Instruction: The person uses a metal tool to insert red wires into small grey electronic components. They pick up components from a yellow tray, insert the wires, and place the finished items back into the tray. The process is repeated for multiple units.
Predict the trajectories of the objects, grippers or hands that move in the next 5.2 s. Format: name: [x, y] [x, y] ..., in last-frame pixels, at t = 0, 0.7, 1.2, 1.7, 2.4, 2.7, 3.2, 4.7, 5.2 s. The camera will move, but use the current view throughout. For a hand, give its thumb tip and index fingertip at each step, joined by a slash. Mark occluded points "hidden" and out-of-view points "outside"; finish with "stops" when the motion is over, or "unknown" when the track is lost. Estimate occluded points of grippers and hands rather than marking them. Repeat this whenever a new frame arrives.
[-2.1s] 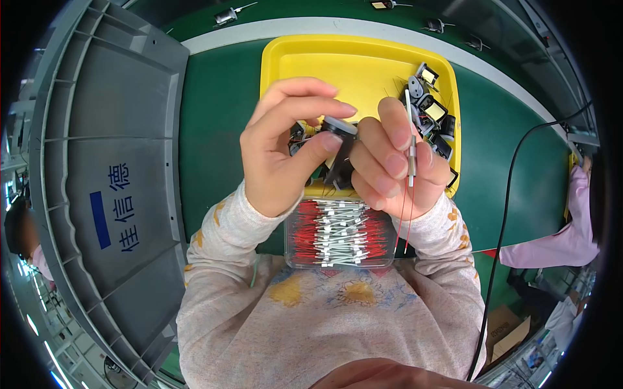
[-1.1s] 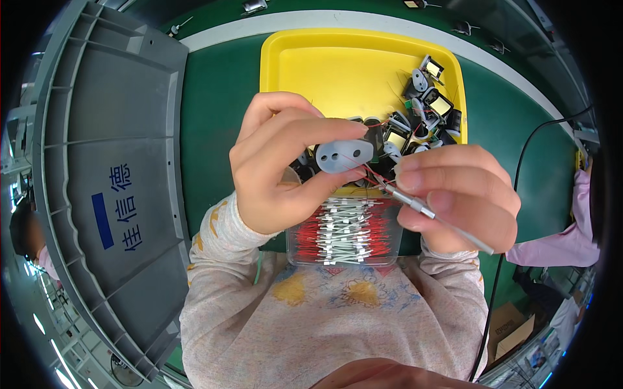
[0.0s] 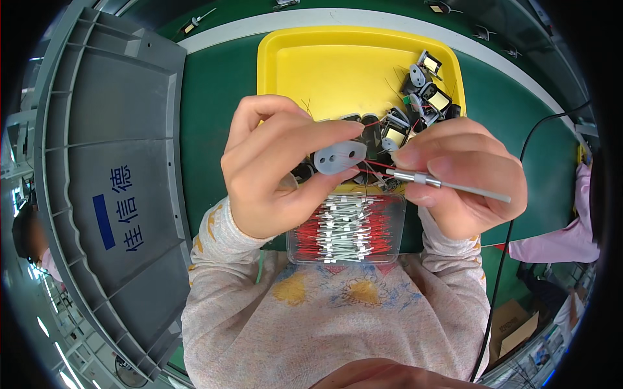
black component with grey oval cap: [339, 158] [342, 159] [337, 156] [335, 155] [333, 158] [334, 157] [323, 170] [323, 141] [335, 114]
white rod with red wires: [428, 180] [422, 172] [396, 206] [400, 199] [393, 203] [384, 197] [384, 178] [362, 140] [367, 82]
left hand: [339, 165]/[351, 129] [338, 165]/[351, 129] [327, 161]/[344, 122] [327, 161]/[344, 122] [328, 167]/[341, 124] [329, 166]/[342, 124] [351, 201]/[319, 131] [347, 161]/[337, 107] [349, 131]/[334, 92]
right hand: [392, 191]/[436, 159] [391, 180]/[433, 153] [363, 212]/[412, 192] [370, 211]/[413, 180] [365, 213]/[407, 188] [367, 196]/[387, 178] [380, 185]/[394, 156] [368, 151]/[367, 130] [356, 109]/[357, 89]

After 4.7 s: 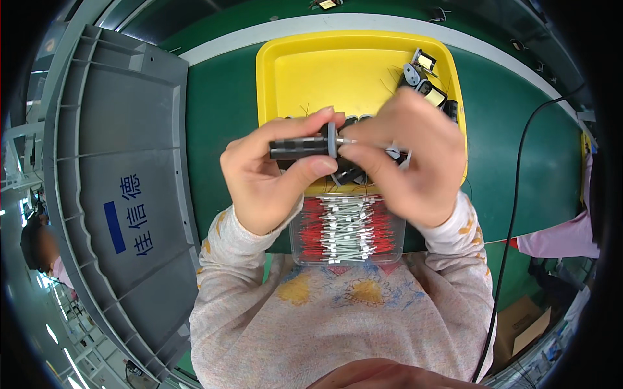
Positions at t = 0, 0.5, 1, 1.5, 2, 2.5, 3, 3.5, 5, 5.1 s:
black component with grey oval cap: [311, 145] [324, 119] [327, 124] [315, 114] [297, 9] stops
black component with grey oval cap: [424, 61] [424, 61] [424, 61] [424, 61] [424, 61] [425, 66] [399, 88] [312, 167] [304, 122] [305, 127]
white rod with red wires: [350, 142] [331, 100] [342, 100] [323, 88] outside hidden hidden hidden [377, 2] [377, 2]
white rod with red wires: hidden hidden hidden hidden hidden hidden hidden hidden [467, 132] [443, 161]
left hand: [337, 162]/[323, 112] [339, 134]/[324, 98] [339, 138]/[322, 103] [338, 125]/[318, 95] [302, 2]/outside [405, 66]/[428, 70] [391, 65]/[401, 52] [329, 106]/[332, 82] [333, 140]/[322, 98] [328, 145]/[320, 104]
right hand: [358, 152]/[353, 132] [342, 113]/[343, 93] [336, 109]/[345, 102] [338, 104]/[340, 94] [495, 127]/[499, 91] [515, 144]/[521, 121] [395, 209]/[391, 200] [372, 222]/[366, 214] [441, 144]/[471, 103] [411, 166]/[450, 140]

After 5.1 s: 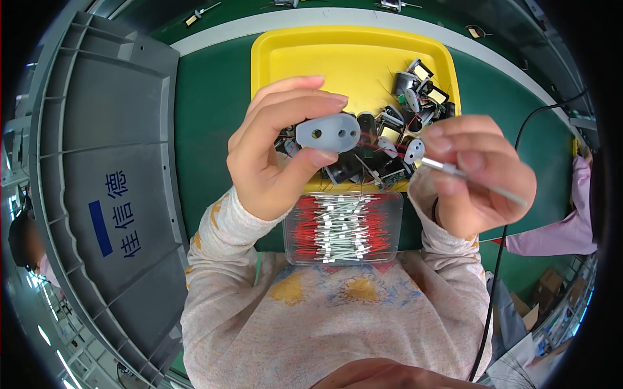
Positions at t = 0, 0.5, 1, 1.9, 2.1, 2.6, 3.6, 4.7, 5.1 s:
black component with grey oval cap: [327, 133] [340, 156] [327, 161] [335, 146] [340, 157] [351, 171] [359, 171] [345, 174] [342, 174]
white rod with red wires: [459, 173] [407, 146] [379, 156] [419, 171] [448, 179] [437, 158] [386, 210] [356, 173] [355, 174]
left hand: [333, 147]/[328, 103] [330, 168]/[328, 115] [296, 135]/[311, 99] [339, 173]/[328, 115] [344, 179]/[327, 122] [347, 176]/[341, 142] [345, 172]/[341, 146] [347, 186]/[330, 143] [342, 189]/[333, 145]
right hand: [425, 176]/[468, 153] [426, 154]/[406, 124] [397, 141]/[374, 131] [415, 183]/[421, 142] [421, 189]/[459, 161] [423, 166]/[446, 145] [371, 193]/[382, 188] [379, 191]/[367, 169] [376, 186]/[363, 168]

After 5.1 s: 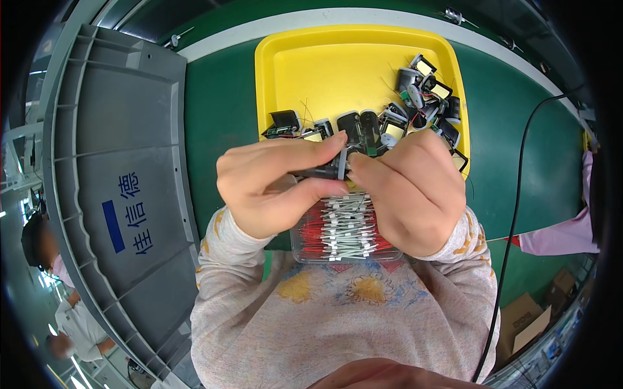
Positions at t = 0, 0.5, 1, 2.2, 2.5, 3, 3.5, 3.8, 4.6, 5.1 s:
black component with grey oval cap: [331, 165] [322, 115] [311, 132] [298, 23] outside hidden hidden hidden hidden hidden
black component with grey oval cap: [409, 80] [409, 80] [409, 80] [409, 80] [409, 80] [418, 103] [346, 129] [329, 160] [304, 222] [316, 155]
white rod with red wires: [351, 167] [364, 80] [361, 79] outside outside hidden hidden hidden hidden hidden
white rod with red wires: hidden hidden hidden hidden hidden hidden hidden hidden [428, 214] [475, 148]
left hand: [341, 184]/[329, 140] [330, 118]/[329, 86] [333, 129]/[323, 96] [298, 25]/[293, 11] [277, 1]/outside [406, 94]/[413, 85] [336, 69]/[343, 67] [314, 102]/[324, 87] [354, 153]/[333, 128] [352, 164]/[341, 109]
right hand: [374, 180]/[357, 160] [389, 85]/[375, 75] [338, 104]/[345, 98] [437, 77]/[436, 39] [503, 126]/[506, 94] [515, 159]/[522, 129] [371, 227]/[366, 225] [359, 233]/[356, 228] [416, 237]/[430, 189] [456, 169]/[483, 122]

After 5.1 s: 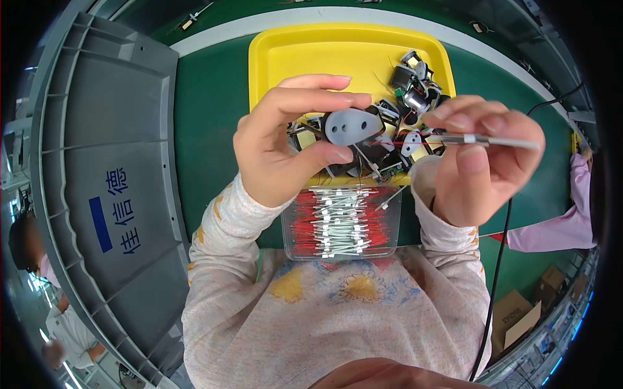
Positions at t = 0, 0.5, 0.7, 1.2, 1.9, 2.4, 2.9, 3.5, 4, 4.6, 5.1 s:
black component with grey oval cap: [351, 127] [363, 123] [375, 128] [378, 125] [369, 134] [365, 147] [357, 157] [334, 109] [341, 115] [326, 92] [284, 4]
white rod with red wires: [477, 140] [447, 146] [453, 146] [442, 179] [399, 143] [388, 150] [373, 163] [388, 100] [383, 80] [324, 35] outside
left hand: [352, 156]/[344, 100] [352, 155]/[338, 105] [356, 162]/[340, 111] [353, 153]/[334, 107] [355, 161]/[338, 110] [353, 181]/[335, 124] [349, 195]/[336, 137] [341, 123]/[333, 82] [342, 122]/[330, 91] [310, 86]/[311, 66] outside
right hand: [460, 159]/[485, 116] [424, 158]/[465, 134] [431, 156]/[469, 135] [388, 183]/[443, 178] [390, 150]/[399, 133] [381, 160]/[387, 140] [395, 202]/[380, 158] [370, 103]/[362, 92] [353, 97]/[359, 93] [390, 77]/[377, 53] [450, 106]/[447, 74]

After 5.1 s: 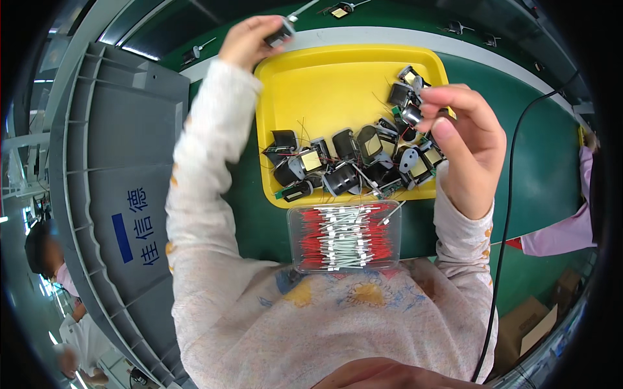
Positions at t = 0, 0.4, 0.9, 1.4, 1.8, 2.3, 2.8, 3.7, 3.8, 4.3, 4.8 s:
black component with grey oval cap: [279, 33] hidden hidden hidden hidden [328, 24] stops
black component with grey oval cap: [370, 141] [370, 141] [370, 141] [370, 141] [362, 126] [346, 132] [333, 131] [346, 159] [347, 160] [345, 159] [346, 165]
white rod with red wires: [303, 10] hidden hidden hidden hidden [344, 18] [344, 18] [344, 18] [344, 18] hidden hidden
white rod with red wires: [391, 214] [391, 214] [395, 221] [400, 229] [460, 157] [403, 121] [417, 178] [434, 164] [436, 164] [429, 204] [435, 177]
left hand: [277, 22]/[282, 23] [309, 17]/[306, 4] [354, 185]/[366, 171] [357, 125]/[374, 118] [356, 122]/[360, 111] [327, 137]/[338, 115] [343, 156]/[326, 107] [341, 205]/[336, 135] [345, 203]/[338, 136] [345, 202]/[332, 138] [343, 210]/[332, 142]
right hand: [431, 125]/[425, 94] [515, 162]/[518, 138] [397, 228]/[392, 221] [407, 236]/[407, 226] [453, 175]/[454, 153] [426, 122]/[365, 46] [399, 223]/[390, 108] [395, 175]/[424, 148] [397, 172]/[427, 145] [381, 209]/[422, 179] [390, 183]/[426, 159]

